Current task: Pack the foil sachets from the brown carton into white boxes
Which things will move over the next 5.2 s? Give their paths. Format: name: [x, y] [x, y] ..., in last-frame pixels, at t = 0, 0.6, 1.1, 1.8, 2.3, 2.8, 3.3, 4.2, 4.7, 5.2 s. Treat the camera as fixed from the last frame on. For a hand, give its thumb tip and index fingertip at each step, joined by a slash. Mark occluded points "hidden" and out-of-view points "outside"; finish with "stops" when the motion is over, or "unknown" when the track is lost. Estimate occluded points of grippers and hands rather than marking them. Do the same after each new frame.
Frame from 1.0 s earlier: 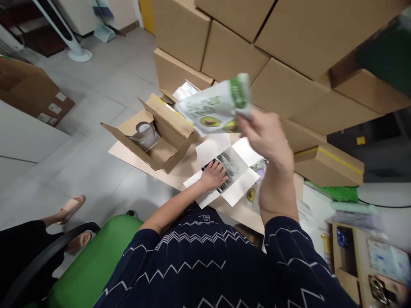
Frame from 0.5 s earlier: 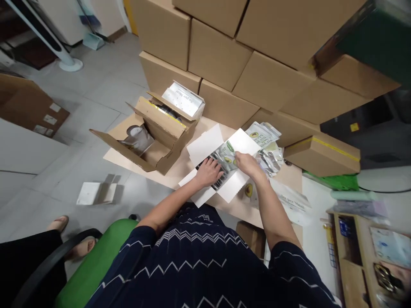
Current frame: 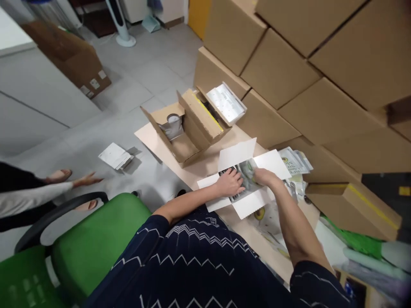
avocado foil sachet: [172, 128] [172, 128] [168, 128] [272, 117] [272, 169] [253, 169] [254, 171] hidden hidden hidden
right hand: [255, 179]/[254, 180] [240, 142]/[239, 144] [171, 124]/[169, 121] [289, 136]/[275, 137] [294, 178]/[288, 180] [255, 168]/[255, 170] [264, 168]/[263, 173] [278, 189]/[271, 187] [269, 188]/[265, 176] [267, 188]/[262, 176]

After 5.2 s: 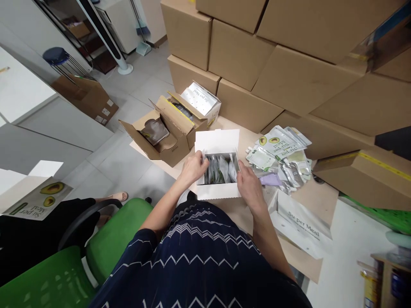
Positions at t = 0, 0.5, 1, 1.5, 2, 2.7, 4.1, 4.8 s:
white Super Meal box: [218, 168] [217, 167] [215, 166] [214, 163] [215, 164] [215, 165] [222, 174] [219, 180]
left hand: [205, 159]/[204, 160] [202, 179]/[208, 174] [198, 196]/[206, 178] [199, 192]/[209, 179] [204, 188]/[209, 183] [203, 173]/[199, 166] [205, 162]/[211, 160] [210, 165]/[210, 163]
right hand: [241, 172]/[238, 161] [229, 180]/[226, 173] [243, 191]/[225, 174] [243, 196]/[226, 174] [247, 186]/[229, 178] [232, 178]/[233, 167] [243, 181]/[246, 175] [241, 190]/[238, 186]

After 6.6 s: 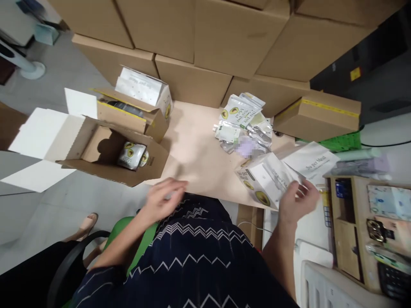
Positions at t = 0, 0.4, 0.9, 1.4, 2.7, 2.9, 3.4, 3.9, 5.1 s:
white Super Meal box: [55, 141] [55, 141] [73, 149] [123, 181] [154, 167] stops
open brown carton: [117, 154] [124, 156] [150, 164] [205, 149] [202, 145] stops
avocado foil sachet: [132, 155] [132, 155] [132, 155] [132, 155] [197, 142] [199, 129] [149, 176] hidden [177, 181]
left hand: [181, 188]/[186, 182] [59, 181]/[74, 186] [84, 173]/[85, 175] [142, 201]/[144, 203] [167, 193]/[170, 185] [168, 194]/[169, 185] [167, 198]/[163, 191] [166, 194]/[152, 181] [168, 194]/[166, 186]
right hand: [288, 181]/[296, 178] [152, 173]/[136, 168] [185, 178]/[175, 182] [242, 159]/[229, 158] [195, 146]/[198, 148] [201, 132]/[203, 134] [150, 183]/[147, 184] unknown

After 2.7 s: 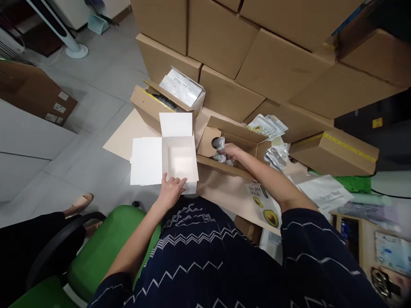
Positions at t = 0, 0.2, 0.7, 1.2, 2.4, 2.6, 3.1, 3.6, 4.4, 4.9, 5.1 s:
white Super Meal box: [178, 160] [179, 159] [179, 159] [179, 159] [178, 159] [178, 159] [178, 159] [170, 157] [174, 159] stops
avocado foil sachet: [220, 147] [231, 136] [167, 170] hidden [189, 180] [189, 180] [189, 180] hidden hidden hidden hidden
avocado foil sachet: hidden [224, 156] [224, 156] [224, 156] [221, 156] [220, 156] [235, 134] [165, 163] [180, 175] stops
left hand: [183, 187]/[187, 180] [185, 189]/[187, 180] [184, 192]/[181, 185] [183, 188]/[175, 172] [184, 189]/[184, 181] [184, 189]/[185, 180] [184, 188]/[186, 179] [179, 189]/[178, 179] [181, 188]/[180, 177] [181, 186]/[181, 180] [180, 186]/[181, 181]
right hand: [218, 150]/[221, 153] [236, 138]/[237, 140] [177, 172]/[173, 173] unknown

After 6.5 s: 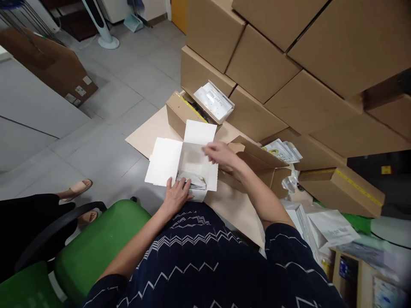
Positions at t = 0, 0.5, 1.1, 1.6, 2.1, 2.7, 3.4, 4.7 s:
white Super Meal box: [194, 165] [180, 165] [178, 174] [159, 191] [192, 175] [194, 171] stops
brown carton with yellow tape: [188, 111] [188, 111] [191, 114] [190, 119] [192, 118] stops
avocado foil sachet: [193, 181] [184, 179] [180, 187] [164, 204] [192, 191] [196, 184] [197, 184] hidden
avocado foil sachet: hidden hidden hidden hidden hidden [205, 127] [203, 128] [200, 181]
left hand: [190, 194]/[191, 180] [184, 192]/[181, 182] [177, 199]/[177, 193] [155, 220]/[166, 212] [185, 201]/[190, 198] [194, 194]/[195, 191] [197, 197]/[196, 188] [187, 181]/[191, 175]
right hand: [203, 153]/[204, 160] [237, 143]/[240, 142] [201, 129]/[202, 124] [185, 146]/[182, 149] [206, 127]/[202, 128] [214, 135]/[216, 131] [210, 125]/[208, 124] [197, 178]/[197, 179]

